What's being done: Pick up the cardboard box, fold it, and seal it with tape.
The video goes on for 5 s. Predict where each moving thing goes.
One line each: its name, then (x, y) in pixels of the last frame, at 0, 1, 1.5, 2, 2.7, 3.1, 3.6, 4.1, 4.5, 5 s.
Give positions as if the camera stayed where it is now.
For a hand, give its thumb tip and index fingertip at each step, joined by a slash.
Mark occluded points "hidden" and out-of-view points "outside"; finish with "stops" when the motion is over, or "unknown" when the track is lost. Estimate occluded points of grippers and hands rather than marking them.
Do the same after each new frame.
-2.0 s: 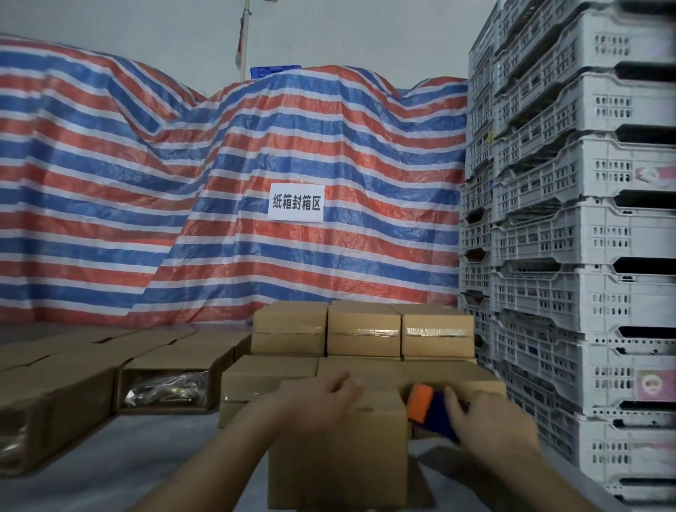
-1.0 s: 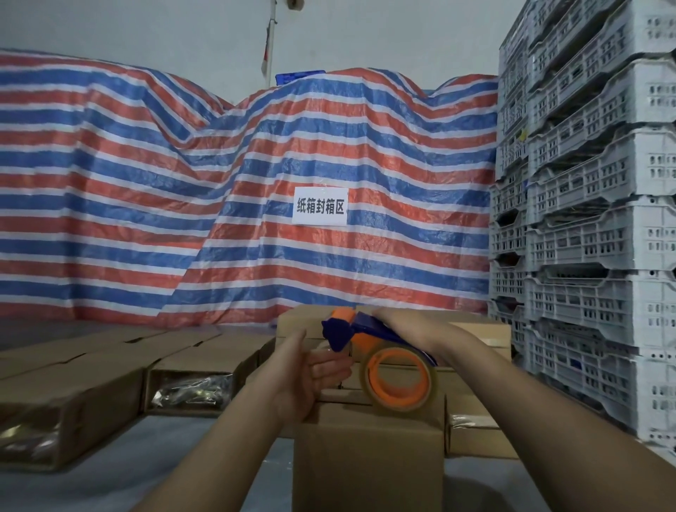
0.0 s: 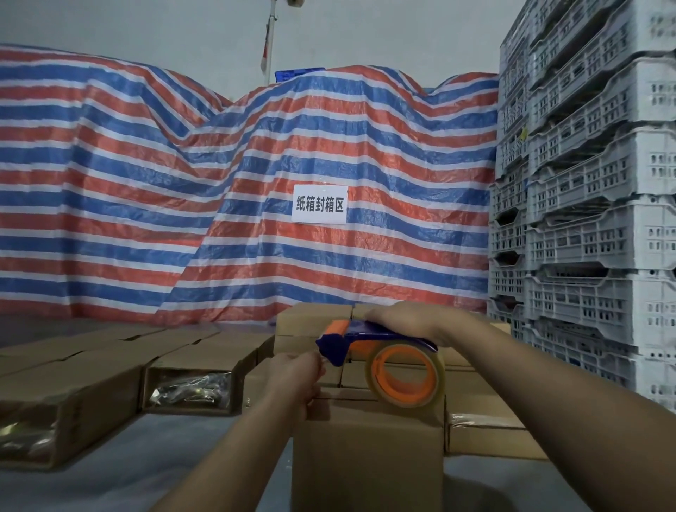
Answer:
blue and orange tape dispenser: (384, 362) (369, 379) (358, 382) (358, 385) (361, 381) (359, 387) (408, 382) (447, 397) (456, 399) (521, 421)
small cardboard box: (368, 452) (368, 452) (368, 452) (369, 459) (368, 455) (368, 469) (372, 464) stops
left hand: (319, 361)/(322, 362) (271, 366)/(276, 377) (280, 405)/(278, 415) (295, 407)/(294, 427) (278, 390)/(287, 394) (312, 384)/(324, 372) (313, 385)/(318, 374) (319, 370)/(327, 391) (338, 383)/(337, 391) (341, 381)/(332, 382)
right hand: (364, 309)/(370, 333) (353, 327)/(362, 342) (343, 341)/(354, 351) (345, 337)/(355, 347) (346, 339)/(357, 349) (344, 337)/(356, 352) (378, 332)/(398, 351) (402, 351)/(416, 363) (410, 339)/(427, 360) (457, 361)/(477, 388)

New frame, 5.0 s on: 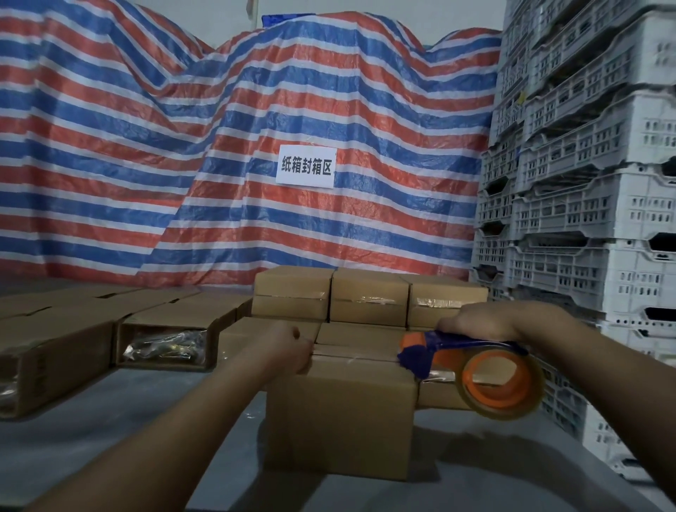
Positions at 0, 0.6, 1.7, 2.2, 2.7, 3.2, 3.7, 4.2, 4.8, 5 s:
blue and orange tape dispenser: (477, 369) (502, 373) (481, 359) (509, 409) (478, 426) (509, 438) stops
small cardboard box: (340, 412) (350, 415) (347, 418) (348, 417) (349, 417) (349, 415) (347, 412) (340, 410) (324, 365) (308, 289)
left hand: (313, 338)/(304, 339) (434, 396)/(399, 341) (428, 401)/(411, 347) (425, 399)/(408, 348) (424, 400)/(409, 349) (427, 399)/(413, 350) (417, 402)/(401, 322) (298, 359)/(293, 341) (285, 328)/(279, 330) (262, 255)/(258, 263)
right hand: (429, 320)/(446, 346) (450, 320)/(461, 349) (423, 318)/(438, 315) (463, 377)/(478, 375) (469, 400)/(484, 406) (400, 285)/(397, 278) (409, 338)/(379, 350) (382, 378)/(408, 346) (353, 370)/(385, 329) (336, 284)/(359, 281)

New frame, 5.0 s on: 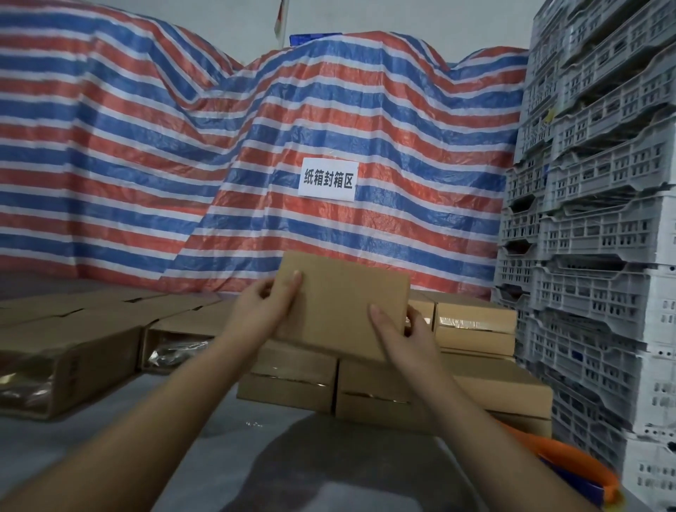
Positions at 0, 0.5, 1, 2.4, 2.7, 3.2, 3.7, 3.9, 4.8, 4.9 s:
small cardboard box: (340, 306) (301, 307) (302, 316) (302, 310) stops
small cardboard box: (61, 361) (61, 361) (61, 361) (61, 361) (61, 361) (51, 361) (46, 369) (45, 368) (217, 360) (258, 375)
left hand: (296, 269)/(289, 277) (277, 274)/(273, 275) (265, 285)/(269, 294) (192, 377)/(188, 423) (167, 365)/(165, 413) (14, 353)/(10, 298) outside/(13, 321) outside/(11, 325) (182, 284)/(175, 298) (225, 294)/(222, 309)
right hand: (370, 303)/(390, 299) (330, 291)/(339, 302) (328, 301)/(332, 322) (302, 407)/(321, 442) (269, 398)/(286, 431) (33, 354)/(84, 314) (43, 358)/(64, 330) (57, 354)/(63, 347) (269, 294)/(266, 304) (309, 308)/(311, 318)

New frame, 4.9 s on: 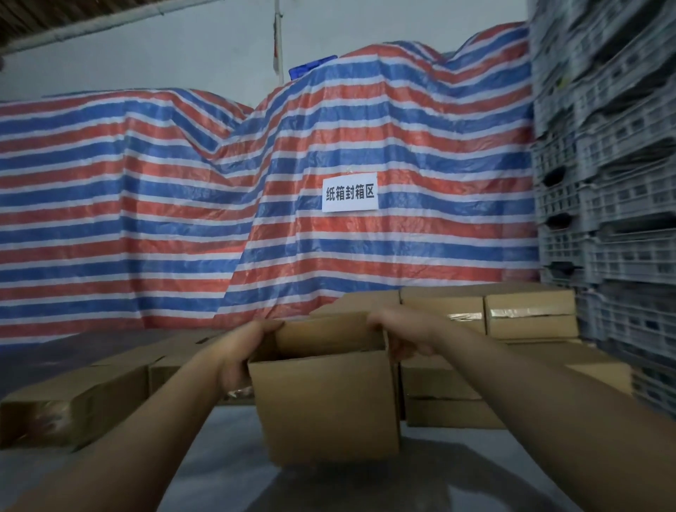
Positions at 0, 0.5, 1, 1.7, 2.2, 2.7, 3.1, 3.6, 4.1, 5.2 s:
small cardboard box: (325, 393) (432, 418) (432, 415) (438, 420) (441, 420) (441, 421) (439, 420) (436, 418) (437, 419) (433, 427)
left hand: (289, 324)/(287, 338) (393, 339)/(395, 351) (371, 327)/(402, 351) (374, 356)/(407, 380) (377, 359)/(404, 380) (392, 365)/(394, 359) (389, 372)/(392, 367) (389, 367)/(400, 368) (391, 369)/(401, 364) (395, 370)/(400, 376)
right hand: (363, 324)/(366, 332) (474, 344)/(474, 358) (476, 321)/(460, 347) (495, 336)/(468, 359) (486, 338)/(469, 328) (488, 350)/(464, 325) (490, 330)/(468, 322) (488, 336)/(467, 338) (471, 364)/(462, 361) (472, 351)/(459, 358)

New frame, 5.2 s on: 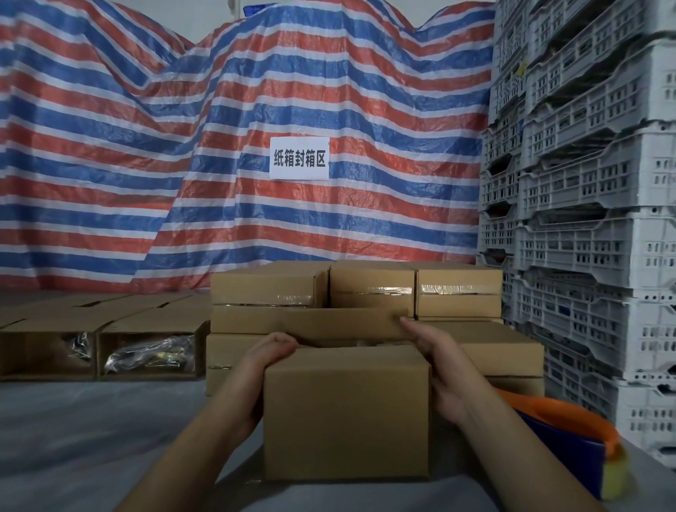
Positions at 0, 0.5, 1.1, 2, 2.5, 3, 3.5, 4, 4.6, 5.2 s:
blue and orange tape dispenser: (560, 438) (560, 438) (560, 438) (560, 438) (502, 422) (505, 379) (374, 295) (368, 293) (362, 295) (390, 302)
small cardboard box: (346, 406) (346, 410) (347, 412) stops
left hand: (297, 342)/(304, 349) (290, 344)/(287, 307) (288, 343)/(306, 346) (378, 379)/(367, 334) (378, 378)/(367, 332) (379, 381)/(365, 338) (346, 335)/(362, 334) (296, 256)/(329, 294) (318, 283)/(325, 286) (284, 310)/(291, 306)
right hand: (392, 324)/(379, 332) (389, 344)/(382, 312) (387, 343)/(374, 332) (402, 328)/(400, 330) (480, 396)/(519, 412) (492, 342)/(535, 393) (367, 234)/(366, 261) (359, 240)/(360, 281) (349, 239)/(353, 277) (357, 255)/(368, 283)

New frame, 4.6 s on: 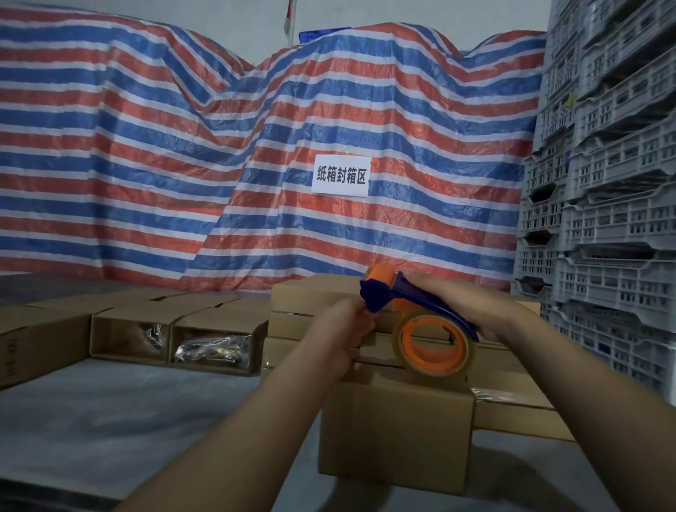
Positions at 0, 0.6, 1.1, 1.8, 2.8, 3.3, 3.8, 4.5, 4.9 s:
blue and orange tape dispenser: (420, 322) (443, 330) (421, 338) (412, 342) (413, 342) (492, 347) (496, 354) (553, 387) (554, 397)
left hand: (374, 305)/(379, 308) (340, 324)/(346, 322) (314, 347)/(317, 357) (330, 379)/(332, 396) (368, 373)/(355, 352) (379, 389)/(351, 367) (428, 400)/(398, 350) (440, 397)/(398, 383) (481, 420)/(463, 359)
right hand: (404, 269)/(402, 301) (410, 284)/(414, 307) (378, 298)/(399, 320) (368, 307)/(391, 326) (366, 309)/(387, 323) (431, 313)/(466, 330) (434, 328)/(461, 341) (483, 340)/(523, 366) (493, 346)/(524, 379)

